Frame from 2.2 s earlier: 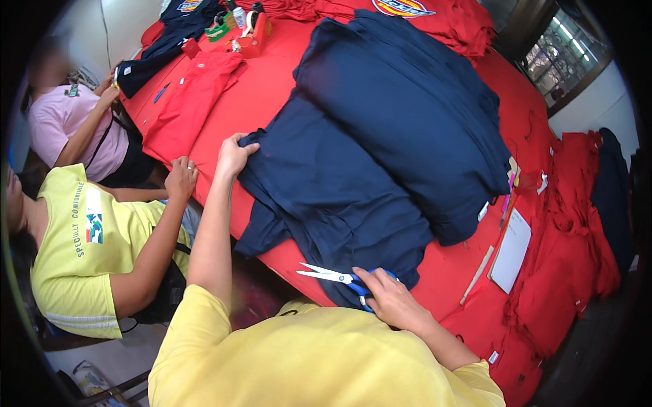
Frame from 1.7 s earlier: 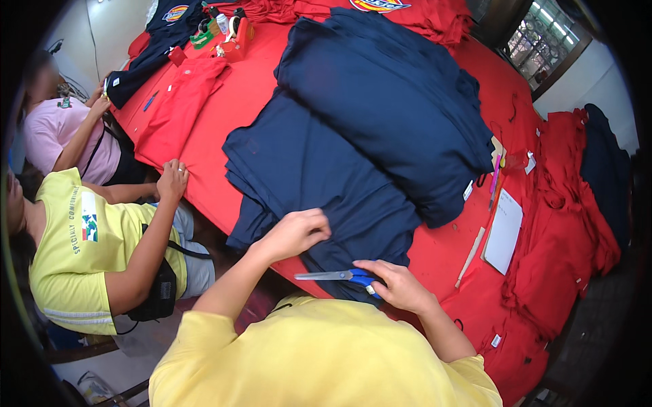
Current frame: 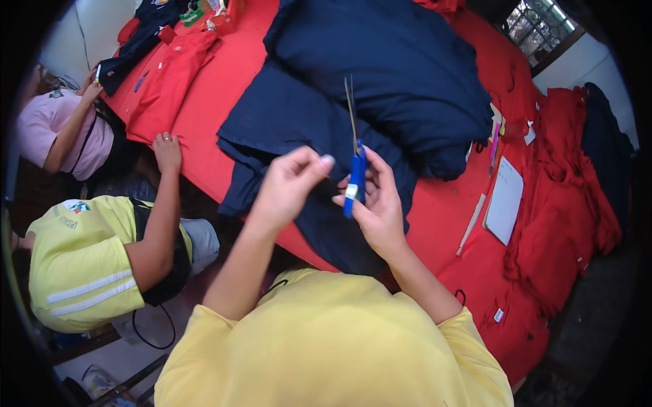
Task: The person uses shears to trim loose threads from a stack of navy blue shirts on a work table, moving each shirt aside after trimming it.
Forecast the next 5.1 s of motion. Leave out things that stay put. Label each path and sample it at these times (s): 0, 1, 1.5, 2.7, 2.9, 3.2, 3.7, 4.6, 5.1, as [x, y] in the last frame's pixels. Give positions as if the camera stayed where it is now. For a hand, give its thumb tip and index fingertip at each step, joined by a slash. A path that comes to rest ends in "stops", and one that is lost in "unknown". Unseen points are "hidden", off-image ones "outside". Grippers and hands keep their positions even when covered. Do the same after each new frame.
blue-handled shears: [358, 155] [381, 60] [352, 224] [365, 232] [367, 228] [369, 231] [367, 227] [355, 230] [348, 223]
navy blue shirt: [316, 142] [313, 141] [325, 155] [330, 153] [332, 152] [334, 154] [331, 153] [325, 157] [325, 154]
left hand: [328, 160]/[322, 175] [368, 206]/[357, 177] [306, 175]/[318, 170] [337, 191]/[339, 173] [341, 196]/[343, 175] [347, 200]/[350, 178] [351, 215]/[352, 174] [331, 210]/[332, 173] [323, 203]/[323, 169]
right hand: [348, 196]/[361, 151] [356, 103]/[377, 65] [359, 259]/[365, 224] [366, 268]/[381, 234] [368, 264]/[383, 230] [372, 264]/[380, 231] [368, 259]/[375, 224] [360, 260]/[362, 224] [355, 257]/[358, 219]

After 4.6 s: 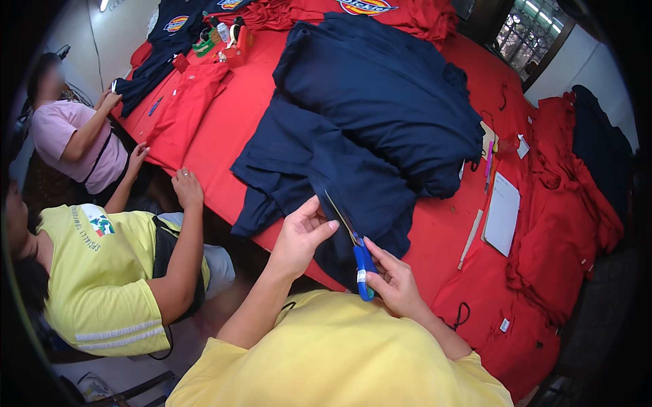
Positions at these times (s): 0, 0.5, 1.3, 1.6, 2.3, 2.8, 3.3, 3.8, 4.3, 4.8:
blue-handled shears: [360, 245] [353, 239] [356, 234] [352, 227] [337, 213] [329, 204] [321, 197] [308, 191] [301, 183] [295, 170]
navy blue shirt: [331, 178] [332, 176] [330, 175] [328, 171] [326, 173] [323, 170] [323, 169] [319, 169] [317, 165] [315, 158]
left hand: [337, 225]/[337, 193] [330, 220]/[329, 190] [327, 208]/[327, 182] [333, 217]/[332, 182] [308, 187]/[305, 163] [311, 194]/[307, 166] [297, 184]/[295, 161] [280, 166]/[280, 150] [269, 159]/[269, 145] [267, 151]/[268, 137]
right hand: [365, 273]/[366, 240] [360, 271]/[362, 236] [364, 261]/[363, 234] [359, 255]/[358, 226] [350, 239]/[346, 213] [339, 230]/[338, 201] [333, 222]/[330, 192] [319, 216]/[318, 185] [312, 202]/[308, 175] [307, 192]/[302, 163]

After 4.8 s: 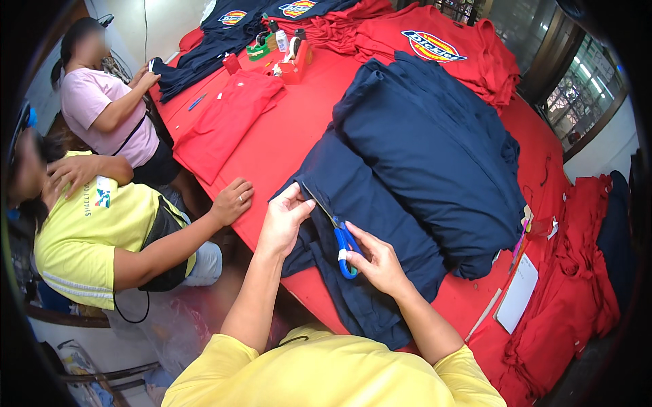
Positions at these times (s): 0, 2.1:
blue-handled shears: [339, 227] [333, 210]
right hand: [348, 252]/[348, 221] [342, 236]/[343, 207]

